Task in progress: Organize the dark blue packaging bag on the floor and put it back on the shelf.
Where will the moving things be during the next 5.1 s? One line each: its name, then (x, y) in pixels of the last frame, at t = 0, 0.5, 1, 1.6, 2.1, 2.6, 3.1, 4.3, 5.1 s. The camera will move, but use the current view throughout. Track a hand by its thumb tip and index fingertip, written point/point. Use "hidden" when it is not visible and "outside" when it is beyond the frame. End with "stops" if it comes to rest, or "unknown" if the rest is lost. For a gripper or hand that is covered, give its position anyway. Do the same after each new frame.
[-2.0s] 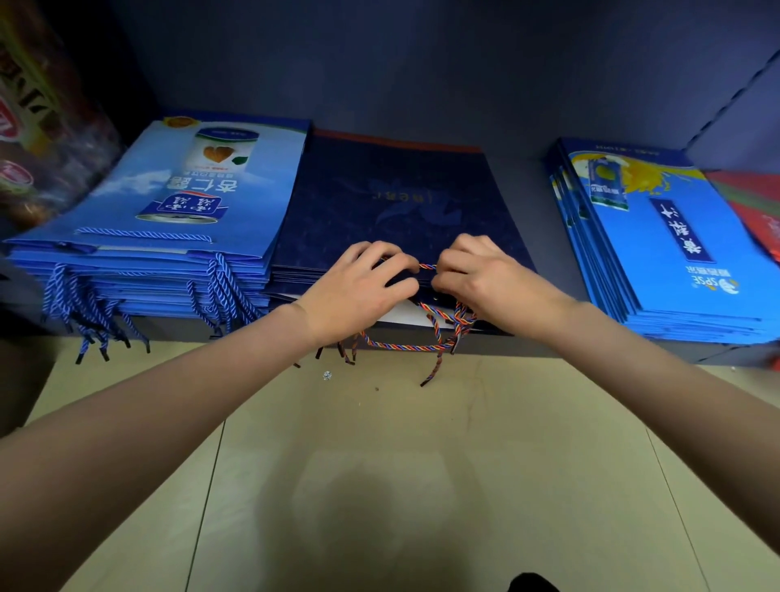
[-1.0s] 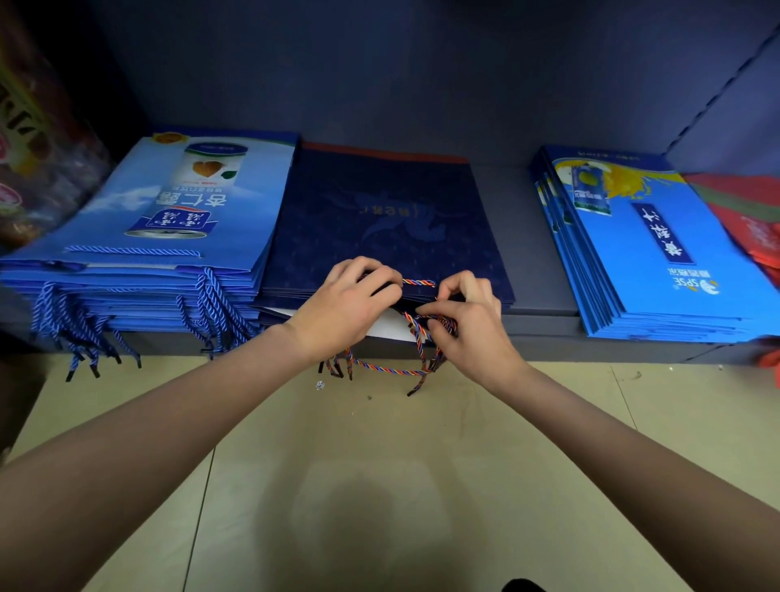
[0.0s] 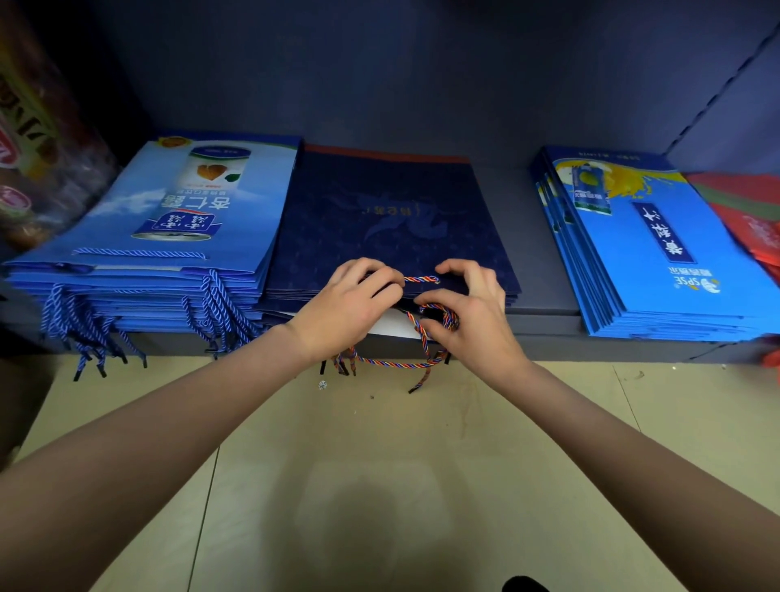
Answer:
left hand: (368, 307)/(394, 292) (366, 306)/(393, 293) (389, 292)/(393, 286) (392, 274)/(389, 271) (376, 282)/(386, 278) (396, 273)/(386, 277) (399, 269)/(388, 269) (356, 352)/(370, 272) (351, 320)/(354, 309)
right hand: (417, 320)/(417, 303) (417, 313)/(417, 299) (444, 300)/(416, 283) (437, 278)/(429, 282) (420, 290)/(429, 304) (430, 322)/(445, 319) (428, 279)/(431, 288) (428, 364)/(428, 338) (492, 301)/(473, 306)

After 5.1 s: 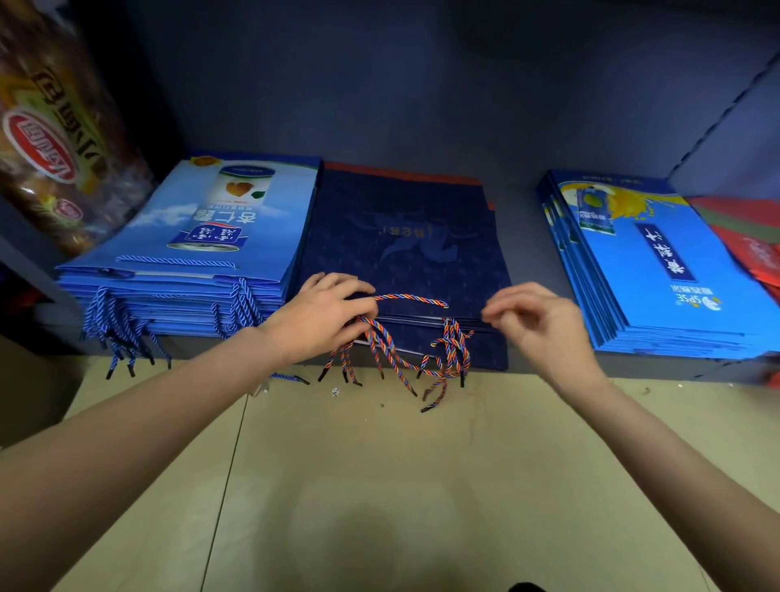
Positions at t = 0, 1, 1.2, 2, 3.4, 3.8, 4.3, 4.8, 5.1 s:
left hand: (366, 328)/(369, 318) (420, 322)/(419, 314) (395, 309)/(392, 309) (397, 353)/(421, 339) (360, 346)/(356, 336) (380, 350)/(383, 321) (375, 319)/(389, 320) (393, 345)/(398, 267) (401, 333)/(407, 263)
right hand: (500, 312)/(482, 316) (479, 358)/(480, 346) (462, 370)/(459, 368) (436, 365)/(432, 368) (411, 356)/(414, 348) (448, 323)/(450, 295) (452, 284)/(437, 257) (450, 284)/(484, 251) (462, 252)/(483, 232)

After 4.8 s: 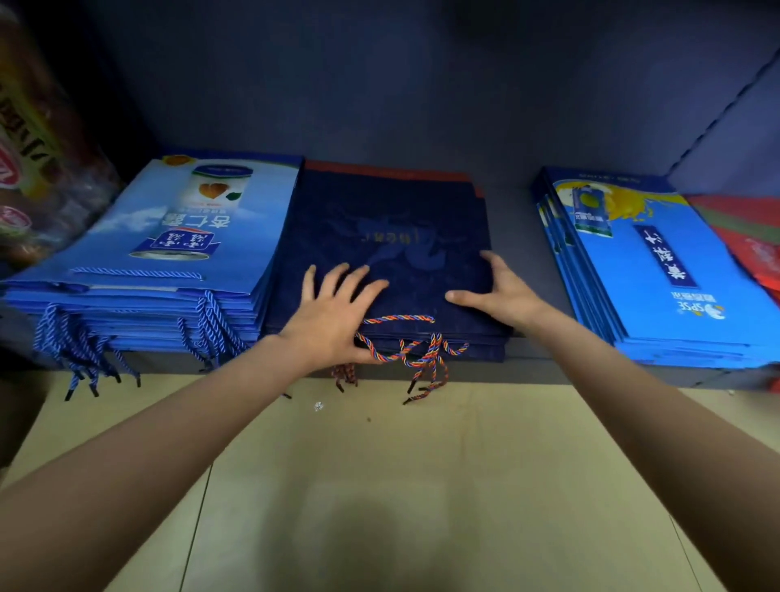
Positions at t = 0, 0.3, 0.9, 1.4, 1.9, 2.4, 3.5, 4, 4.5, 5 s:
stack of dark navy gift bags with striped rope handles: (390, 253) (385, 251) (384, 248) (376, 230) (382, 252) (387, 234) (394, 224) (392, 233) (391, 243) (383, 252)
left hand: (378, 358)/(383, 275) (387, 346)/(393, 270) (343, 350)/(362, 277) (329, 280)/(351, 239) (324, 327)/(352, 281) (332, 308)/(348, 251) (341, 260)/(337, 236) (341, 271)/(340, 244) (352, 321)/(345, 284) (288, 344)/(335, 298)
right hand: (438, 293)/(475, 256) (451, 258)/(474, 235) (413, 321)/(394, 273) (406, 248)/(397, 229) (415, 342)/(394, 283) (427, 271)/(415, 239) (393, 307)/(376, 284) (428, 384)/(404, 356) (452, 330)/(437, 280) (455, 364)/(434, 316)

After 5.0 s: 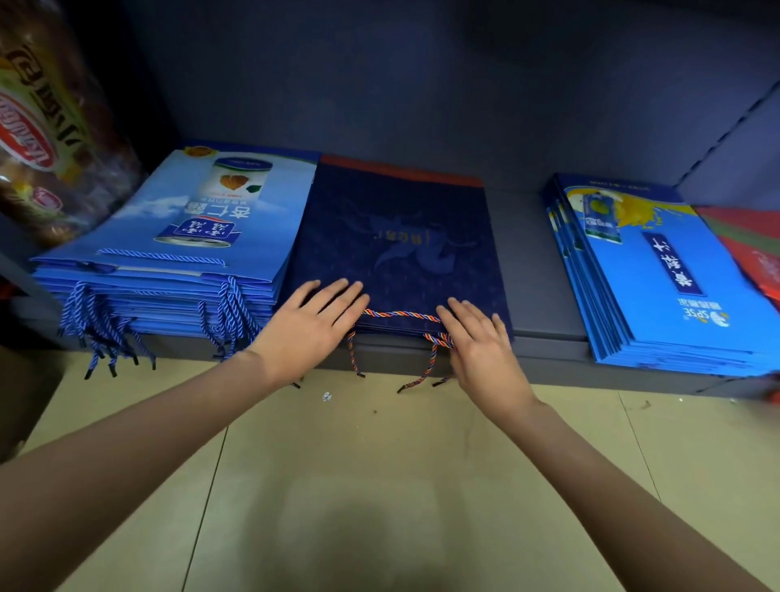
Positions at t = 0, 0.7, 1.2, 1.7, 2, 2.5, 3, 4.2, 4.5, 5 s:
left hand: (301, 333)/(349, 291) (387, 348)/(401, 301) (401, 323)/(412, 284) (403, 327)/(416, 278) (400, 327)/(411, 280) (326, 367)/(339, 301) (319, 333)/(335, 297) (243, 297)/(244, 244) (107, 296)/(125, 241) (132, 300)/(142, 243)
right hand: (463, 360)/(445, 312) (437, 356)/(437, 355) (471, 398)/(472, 393) (451, 344)/(461, 353) (454, 399)/(462, 411) (430, 360)/(433, 372) (437, 354)/(457, 276) (352, 319)/(331, 247) (240, 304)/(254, 254) (244, 308)/(262, 268)

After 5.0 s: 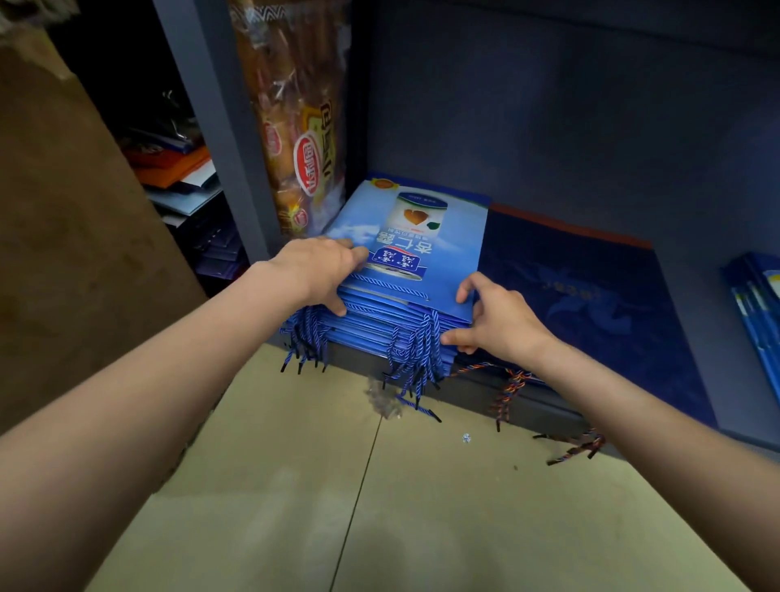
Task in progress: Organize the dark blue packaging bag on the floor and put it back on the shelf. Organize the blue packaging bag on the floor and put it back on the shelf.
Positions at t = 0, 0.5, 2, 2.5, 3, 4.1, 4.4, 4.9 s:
left hand: (343, 313)/(355, 263) (346, 310)/(340, 253) (569, 372)/(614, 312) outside outside outside outside outside
right hand: (439, 340)/(460, 306) (441, 325)/(450, 302) (777, 409)/(732, 373) outside outside outside outside outside

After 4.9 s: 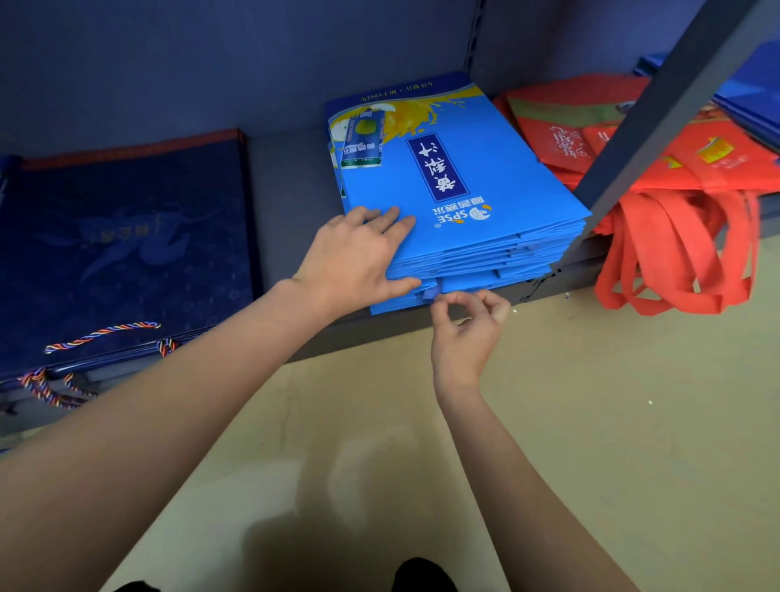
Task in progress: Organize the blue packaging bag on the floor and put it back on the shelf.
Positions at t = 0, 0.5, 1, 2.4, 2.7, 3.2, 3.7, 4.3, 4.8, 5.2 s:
left hand: (417, 274)/(409, 201) (418, 258)/(396, 203) (411, 258)/(397, 191) (416, 297)/(414, 222) (416, 287)/(412, 215) (417, 271)/(414, 199) (412, 274)/(407, 204) (403, 306)/(397, 237) (432, 291)/(418, 222) (488, 273)/(473, 215)
right hand: (439, 296)/(439, 296) (440, 283)/(443, 271) (451, 345)/(424, 289) (424, 341)/(433, 297) (425, 352)/(433, 295) (424, 354)/(423, 295) (429, 345)/(429, 291) (427, 363)/(426, 301) (512, 346)/(525, 288) (522, 340)/(526, 276)

